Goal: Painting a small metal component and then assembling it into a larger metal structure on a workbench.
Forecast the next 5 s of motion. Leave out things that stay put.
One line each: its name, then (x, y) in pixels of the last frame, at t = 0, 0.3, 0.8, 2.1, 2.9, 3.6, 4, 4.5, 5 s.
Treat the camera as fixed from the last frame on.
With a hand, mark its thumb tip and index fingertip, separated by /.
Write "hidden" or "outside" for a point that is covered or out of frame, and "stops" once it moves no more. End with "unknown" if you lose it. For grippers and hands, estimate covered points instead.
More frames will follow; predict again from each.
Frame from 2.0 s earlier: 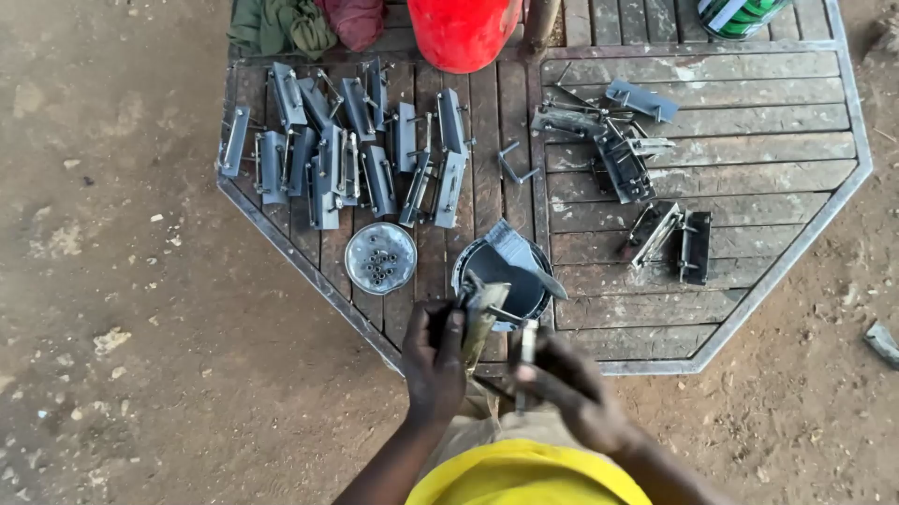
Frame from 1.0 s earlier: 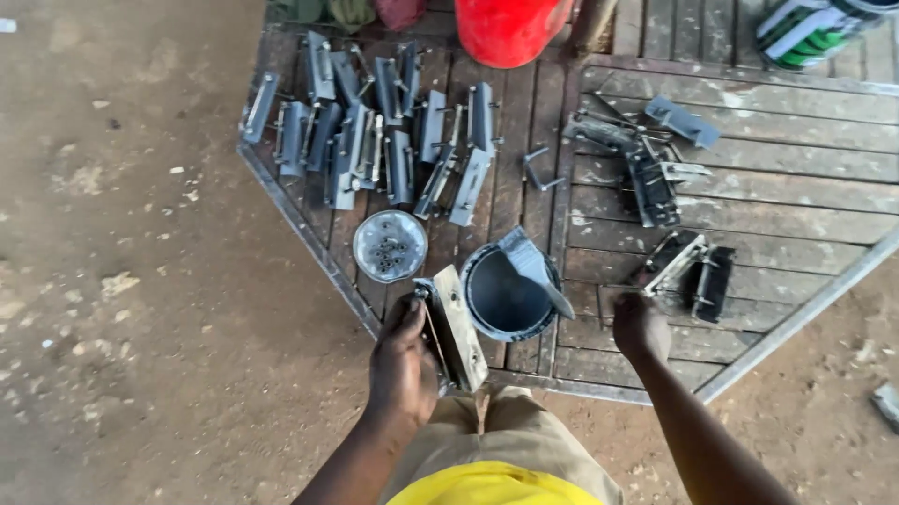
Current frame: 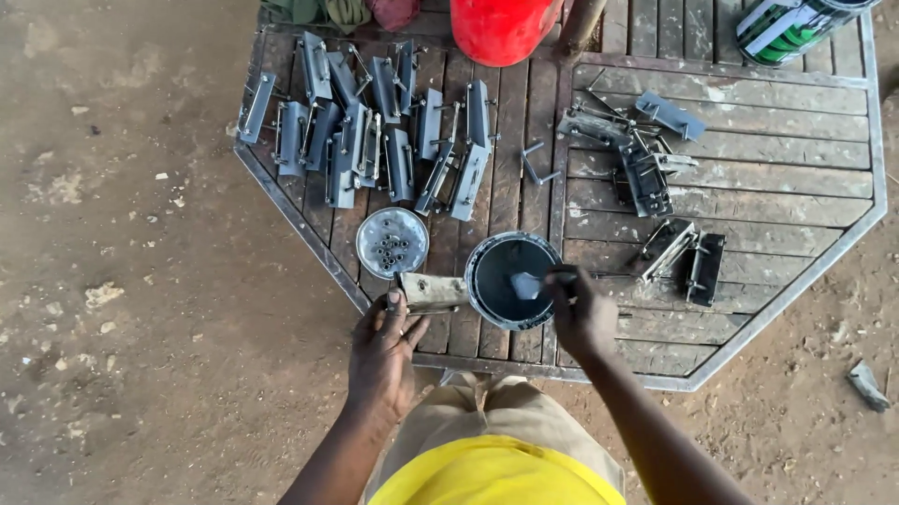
metal angle bracket with holes: (430, 293) (431, 289) (438, 286) (509, 275) (514, 270) (516, 273) (494, 269) (457, 281) (448, 283)
paintbrush coated in grey paint: (542, 285) (527, 282) (542, 283) (585, 284) (587, 291) (635, 274) (613, 273) (536, 283) (525, 283)
left hand: (399, 297)/(404, 288) (395, 292)/(400, 294) (393, 293)/(401, 289) (484, 273)/(476, 279) (471, 265)/(472, 271) (477, 290)/(474, 285) (453, 287)/(450, 283) (422, 302)/(419, 301) (420, 306)/(416, 309)
right hand: (553, 280)/(552, 274) (528, 283)/(541, 284) (587, 288)/(581, 296) (616, 280)/(611, 289) (592, 288)/(588, 295) (661, 281)/(651, 292) (626, 264)/(625, 276) (531, 282)/(542, 280) (526, 291)/(532, 289)

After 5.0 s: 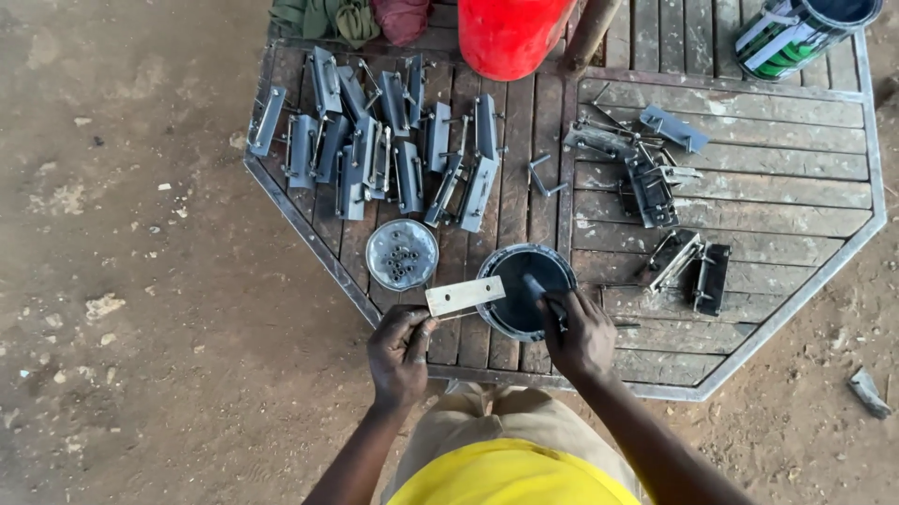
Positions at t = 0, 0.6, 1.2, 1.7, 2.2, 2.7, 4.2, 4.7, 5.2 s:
metal angle bracket with holes: (465, 296) (463, 298) (461, 299) (459, 297) (468, 295) (472, 294) (458, 288) (463, 282) (461, 277)
paintbrush coated in grey paint: (544, 296) (568, 299) (544, 306) (545, 306) (495, 304) (510, 271) (527, 299) (521, 278) (548, 295)
left hand: (436, 319)/(433, 322) (430, 317)/(427, 319) (427, 318)/(424, 321) (423, 314)/(420, 315) (430, 306)/(427, 301) (435, 304)/(430, 301) (430, 303)/(424, 301) (425, 280)/(426, 272) (427, 274)/(427, 268)
right hand: (541, 303)/(546, 301) (605, 303)/(599, 319) (574, 304)/(565, 305) (580, 298)/(571, 305) (533, 288)/(530, 294) (547, 257)/(545, 267) (563, 296)/(556, 302) (560, 288)/(555, 281) (579, 298)/(574, 294)

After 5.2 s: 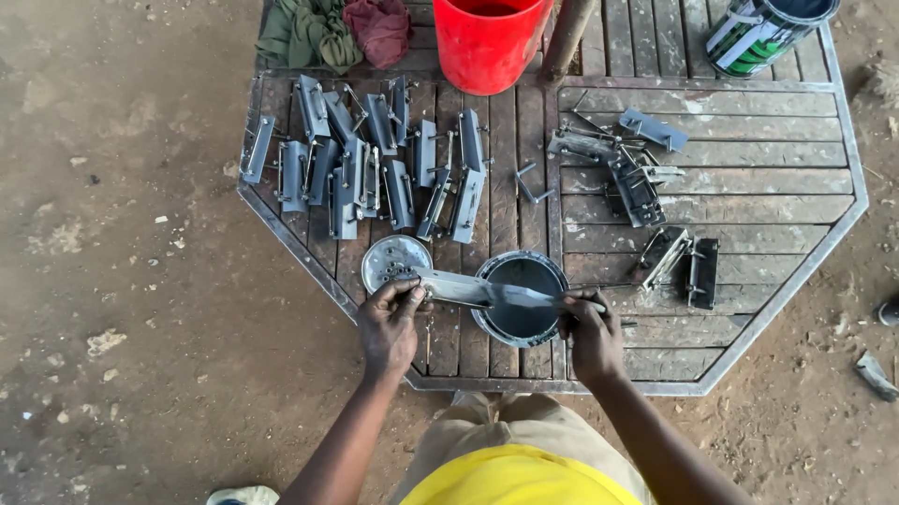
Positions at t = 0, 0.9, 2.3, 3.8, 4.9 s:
metal angle bracket with holes: (454, 289) (452, 286) (473, 285) (467, 305) (473, 307)
paintbrush coated in grey paint: (541, 300) (530, 293) (553, 311) (540, 306) (569, 300)
left hand: (420, 288)/(420, 282) (415, 284)/(415, 276) (431, 300)/(426, 296) (420, 315)/(425, 316) (431, 303)/(431, 297)
right hand: (571, 301)/(566, 297) (555, 291)/(554, 291) (572, 321)/(585, 338) (542, 309)/(545, 305) (592, 306)/(592, 302)

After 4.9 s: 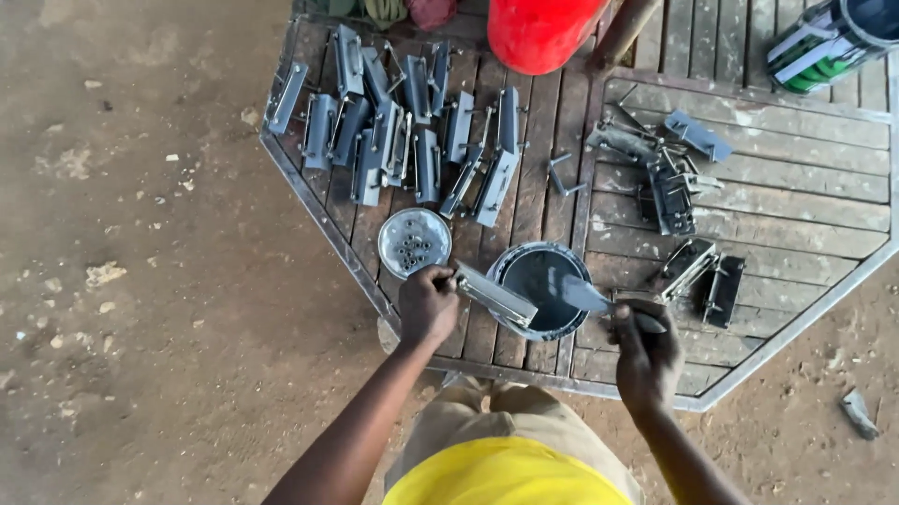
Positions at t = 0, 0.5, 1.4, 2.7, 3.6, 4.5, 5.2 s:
metal angle bracket with holes: (494, 295) (504, 285) (513, 288) (513, 287) (511, 290) (512, 298) (510, 297)
paintbrush coated in grey paint: (598, 302) (572, 333) (547, 325) (580, 314) (611, 299) (538, 287) (553, 270)
left hand: (452, 285)/(453, 278) (464, 299)/(460, 294) (476, 304)/(473, 298) (477, 304)/(470, 303) (469, 301)/(461, 305) (467, 298)/(469, 292) (466, 292)/(445, 272)
right hand: (622, 312)/(621, 307) (607, 334)/(600, 339) (578, 322)/(576, 334) (610, 313)/(615, 326) (633, 296)/(638, 303) (565, 281)/(569, 284) (577, 262)/(575, 260)

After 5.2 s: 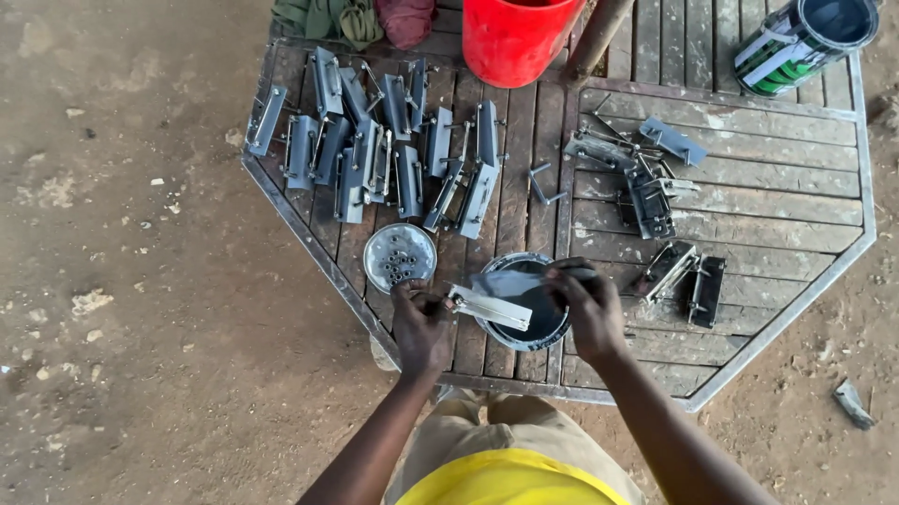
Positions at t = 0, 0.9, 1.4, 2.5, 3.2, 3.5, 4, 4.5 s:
paintbrush coated in grey paint: (528, 281) (510, 273) (517, 280) (518, 327) (560, 323) (534, 335) (559, 295) (534, 289)
right hand: (551, 272)/(550, 270) (530, 264)/(525, 264) (526, 262)/(521, 266) (541, 323)/(552, 337) (584, 323)/(593, 338) (554, 334)/(562, 340) (586, 293)/(589, 304) (561, 280)/(560, 282)

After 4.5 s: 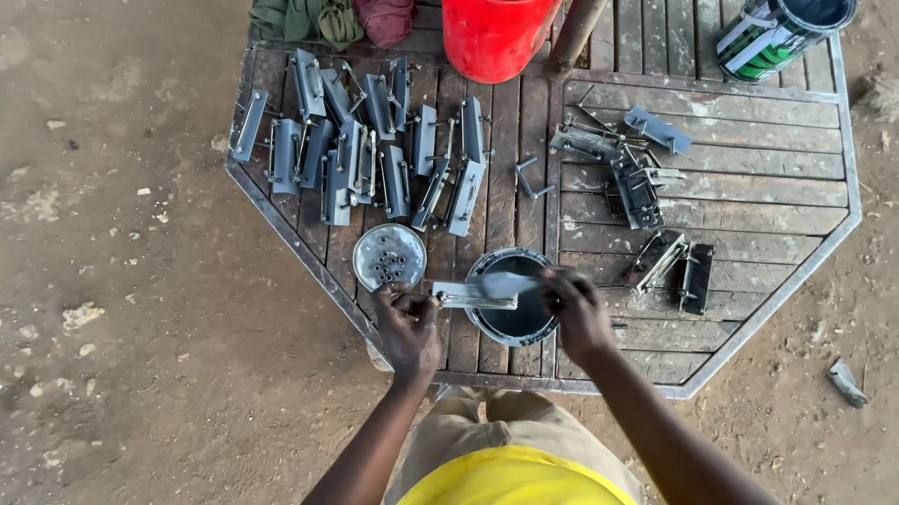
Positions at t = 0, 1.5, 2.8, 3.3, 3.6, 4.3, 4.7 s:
metal angle bracket with holes: (475, 296) (465, 301) (469, 313) (457, 315) (455, 315) (443, 327) (448, 333)
paintbrush coated in grey paint: (523, 283) (553, 301) (550, 303) (541, 308) (544, 308) (528, 294) (526, 298)
left hand: (434, 296)/(408, 282) (422, 304)/(426, 301) (444, 334)/(447, 339) (434, 339)/(443, 336) (440, 337)/(437, 336) (411, 356)/(404, 352) (414, 361)/(407, 359)
right hand: (549, 273)/(549, 276) (572, 292)/(573, 296) (572, 296)/(569, 302) (558, 304)/(557, 314) (562, 303)/(560, 316) (532, 290)/(540, 292) (528, 293)/(536, 299)

